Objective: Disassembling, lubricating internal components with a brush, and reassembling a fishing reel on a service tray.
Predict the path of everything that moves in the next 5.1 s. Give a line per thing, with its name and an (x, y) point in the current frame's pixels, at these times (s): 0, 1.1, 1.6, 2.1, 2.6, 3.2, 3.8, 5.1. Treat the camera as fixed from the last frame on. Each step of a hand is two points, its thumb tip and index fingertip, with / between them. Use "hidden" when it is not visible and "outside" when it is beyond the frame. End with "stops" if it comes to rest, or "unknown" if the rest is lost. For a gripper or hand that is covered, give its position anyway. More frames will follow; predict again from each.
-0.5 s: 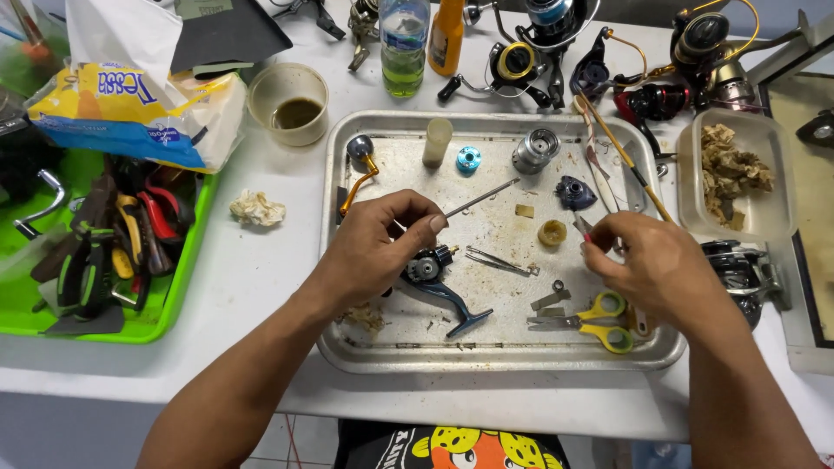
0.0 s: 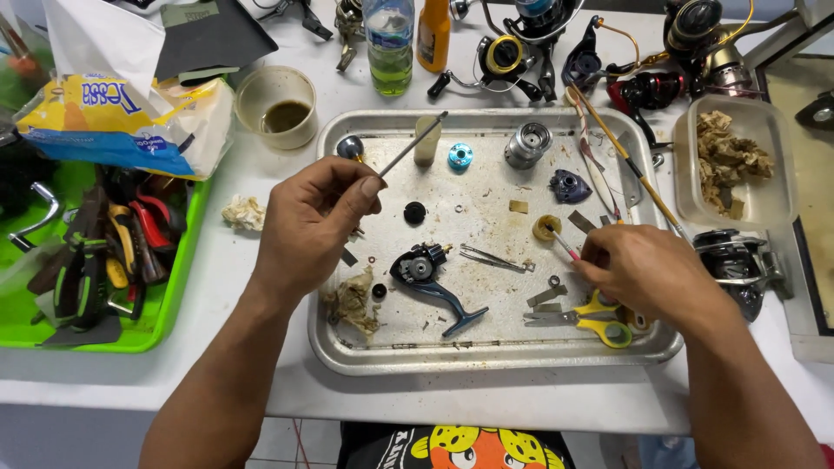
thin metal reel shaft: (409, 147) (383, 138) (378, 134) (398, 145) (393, 145) (394, 145) (396, 143) (415, 160)
orange oil bottle with black nozzle: (434, 31) (434, 29) (525, 98) (663, 205) (647, 212) (648, 212) (665, 198) (434, 29)
left hand: (376, 184)/(380, 190) (351, 177)/(356, 183) (345, 178)/(348, 178) (365, 184)/(368, 181) (361, 184)/(364, 184) (363, 182)/(368, 183) (365, 182)/(368, 182) (385, 192)/(390, 202)
right hand: (575, 268)/(590, 271) (426, 40)/(468, 22) unknown

